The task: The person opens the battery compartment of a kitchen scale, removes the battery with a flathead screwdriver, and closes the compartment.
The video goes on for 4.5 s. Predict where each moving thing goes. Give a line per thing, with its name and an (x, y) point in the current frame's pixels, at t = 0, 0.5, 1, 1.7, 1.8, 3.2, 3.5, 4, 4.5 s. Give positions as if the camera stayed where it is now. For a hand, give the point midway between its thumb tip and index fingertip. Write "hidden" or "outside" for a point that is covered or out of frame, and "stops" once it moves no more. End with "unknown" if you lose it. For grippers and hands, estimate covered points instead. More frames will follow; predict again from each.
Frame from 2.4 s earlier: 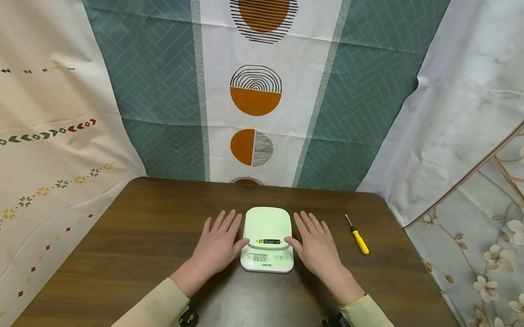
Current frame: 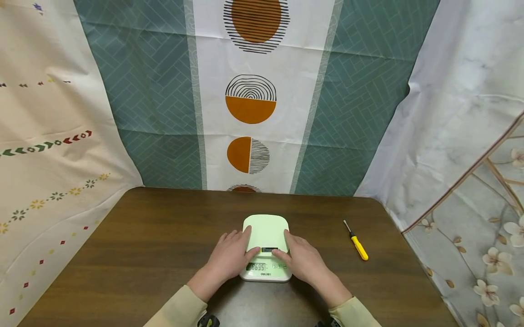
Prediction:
pale green and white kitchen scale: (266, 247) (266, 247) (265, 242) (266, 233) (267, 233) (271, 216) (270, 213) (270, 212) (269, 221)
left hand: (251, 239) (252, 238) (252, 231) (251, 224) (251, 223) (246, 213) (246, 211) (247, 211) (249, 219)
right hand: (277, 241) (277, 241) (279, 234) (284, 224) (285, 222) (290, 215) (289, 215) (290, 214) (287, 219)

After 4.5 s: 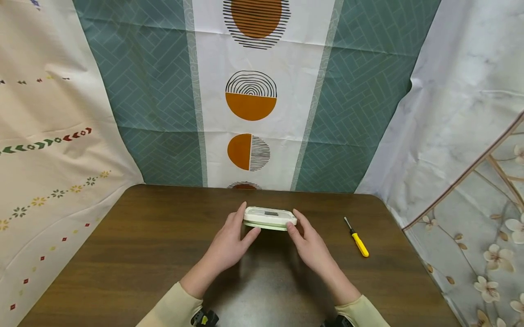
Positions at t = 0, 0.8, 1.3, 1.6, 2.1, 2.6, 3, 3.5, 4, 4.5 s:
pale green and white kitchen scale: (269, 218) (269, 224) (269, 227) (270, 227) (271, 226) (271, 226) (271, 226) (268, 225) (266, 226) (263, 228)
small white battery cover: hidden (258, 224) (258, 227) (258, 227) (259, 227) (260, 228) (261, 229) (262, 231) (264, 233) (265, 235)
left hand: (249, 216) (253, 230) (254, 236) (253, 237) (252, 223) (254, 226) (252, 229) (251, 233) (251, 240) (250, 246)
right hand: (288, 216) (283, 227) (281, 234) (279, 242) (272, 265) (272, 268) (277, 263) (281, 253) (283, 246) (285, 239)

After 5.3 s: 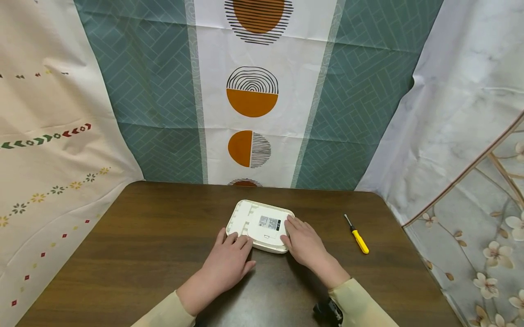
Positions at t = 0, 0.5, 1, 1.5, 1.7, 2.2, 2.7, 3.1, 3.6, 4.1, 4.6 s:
left hand: (250, 254) (251, 257) (252, 257) (246, 235) stops
right hand: (282, 232) (279, 230) (279, 230) (279, 230) (279, 230) (271, 231) (268, 232) (266, 234) stops

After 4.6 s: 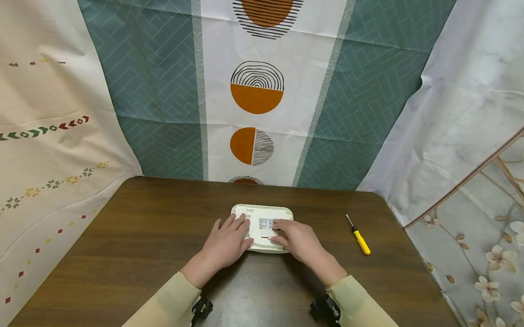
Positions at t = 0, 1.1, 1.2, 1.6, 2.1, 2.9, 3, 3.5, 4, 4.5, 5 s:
small white battery cover: (269, 233) (269, 234) (269, 232) (272, 228) (280, 227) (306, 220) (309, 219) (320, 219) stops
right hand: (269, 236) (272, 237) (272, 235) (274, 232) (283, 231) (308, 224) (312, 223) (323, 222) (326, 224) stops

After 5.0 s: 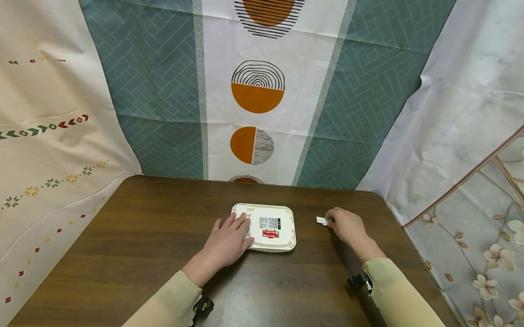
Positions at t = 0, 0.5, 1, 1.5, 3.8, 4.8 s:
yellow-handled flathead screwdriver: hidden hidden hidden hidden (356, 233) (330, 217)
right hand: (326, 225) (325, 224) (327, 218) (338, 223) (363, 244) (339, 224)

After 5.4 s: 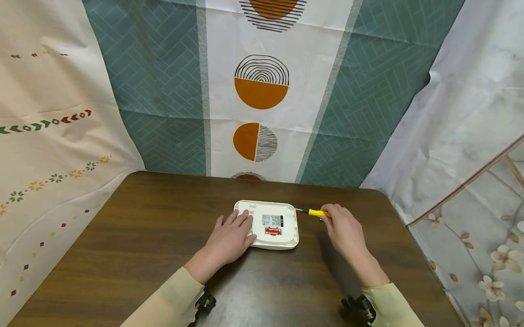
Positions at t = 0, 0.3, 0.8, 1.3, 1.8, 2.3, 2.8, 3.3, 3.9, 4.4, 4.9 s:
yellow-handled flathead screwdriver: (312, 213) (305, 212) (304, 216) (302, 223) (300, 223) (298, 223) (302, 222) stops
right hand: (319, 216) (312, 215) (309, 218) (307, 222) (304, 223) (301, 223) (307, 221) stops

